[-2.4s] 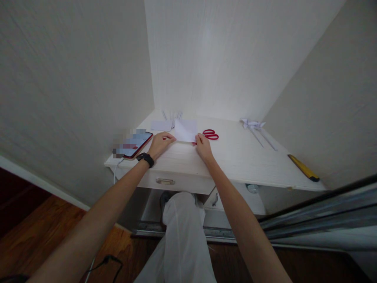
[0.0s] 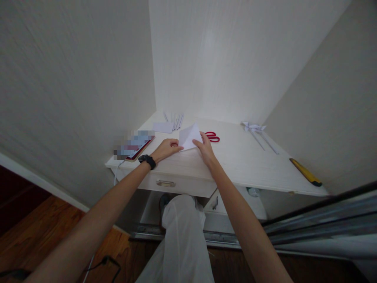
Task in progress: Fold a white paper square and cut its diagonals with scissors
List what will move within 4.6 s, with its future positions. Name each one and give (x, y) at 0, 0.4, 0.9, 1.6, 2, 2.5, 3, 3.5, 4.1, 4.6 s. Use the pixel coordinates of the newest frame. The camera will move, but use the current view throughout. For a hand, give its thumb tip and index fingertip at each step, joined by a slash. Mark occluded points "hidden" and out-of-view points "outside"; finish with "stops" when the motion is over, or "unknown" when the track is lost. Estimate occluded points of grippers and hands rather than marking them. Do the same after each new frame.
folded white paper square: (190, 138) (189, 138) (187, 138) (181, 138) (178, 139) (178, 139) (178, 139) (178, 139) (183, 139) (185, 141)
left hand: (184, 148)/(181, 149) (183, 146)/(179, 149) (183, 145)/(177, 150) (179, 141)/(174, 142) (174, 131)/(172, 140) (175, 135)/(173, 137) (175, 134)/(176, 138) (176, 139)/(175, 140) (180, 142)/(176, 143) (181, 144)/(178, 145)
right hand: (193, 139)/(195, 133) (194, 140)/(200, 129) (192, 141)/(189, 135) (186, 146)/(181, 137) (185, 148)/(179, 142) (183, 148)/(179, 144) (183, 149)/(179, 142) (183, 149)/(178, 145) (192, 139)/(190, 136) (191, 140)/(186, 142)

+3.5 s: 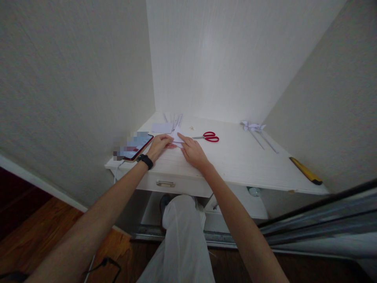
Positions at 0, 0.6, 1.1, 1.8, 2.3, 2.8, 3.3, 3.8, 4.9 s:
folded white paper square: (177, 139) (181, 140) (184, 142) (183, 143) (184, 142) (184, 142) (184, 148) (177, 147) (174, 150)
right hand: (182, 149)/(177, 145) (191, 139)/(189, 136) (189, 141)/(185, 143) (188, 142)/(185, 145) (188, 142)/(186, 145) (188, 141)/(186, 142) (189, 140)/(189, 129) (187, 144)/(187, 140) (179, 156)/(180, 157)

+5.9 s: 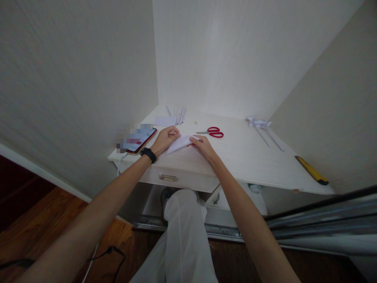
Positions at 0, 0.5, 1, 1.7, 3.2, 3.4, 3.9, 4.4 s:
folded white paper square: (180, 143) (182, 143) (182, 145) (184, 144) (188, 147) (190, 145) stops
left hand: (181, 136)/(179, 136) (182, 137)/(179, 132) (183, 139)/(181, 133) (185, 137)/(183, 138) (188, 142)/(186, 143) (186, 139)/(185, 140) (185, 138)/(183, 138) (184, 139)/(181, 140)
right hand: (189, 138)/(189, 145) (190, 140)/(189, 141) (189, 141)/(190, 143) (189, 141)/(191, 143) (192, 140)/(192, 141) (195, 136)/(195, 138) (197, 134)/(198, 136) (197, 134)/(198, 136)

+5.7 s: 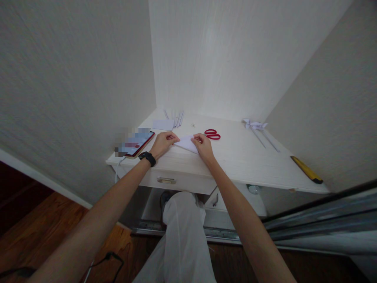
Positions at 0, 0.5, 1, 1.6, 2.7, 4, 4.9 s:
folded white paper square: (187, 144) (187, 143) (186, 142) (185, 140) (186, 134) (187, 137) (182, 144)
right hand: (192, 139)/(193, 139) (192, 139)/(193, 139) (191, 138)/(192, 139) (188, 141)/(190, 142) (196, 133)/(198, 132) (189, 138)/(189, 145) (186, 142)/(189, 145)

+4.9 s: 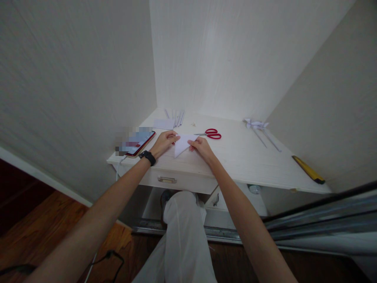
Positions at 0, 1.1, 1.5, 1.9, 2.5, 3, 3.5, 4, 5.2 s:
right hand: (187, 141)/(189, 144) (192, 135)/(193, 142) (192, 135)/(195, 143) (196, 133)/(197, 142) (199, 131)/(197, 142) (196, 133)/(194, 143) (193, 134)/(196, 145) stops

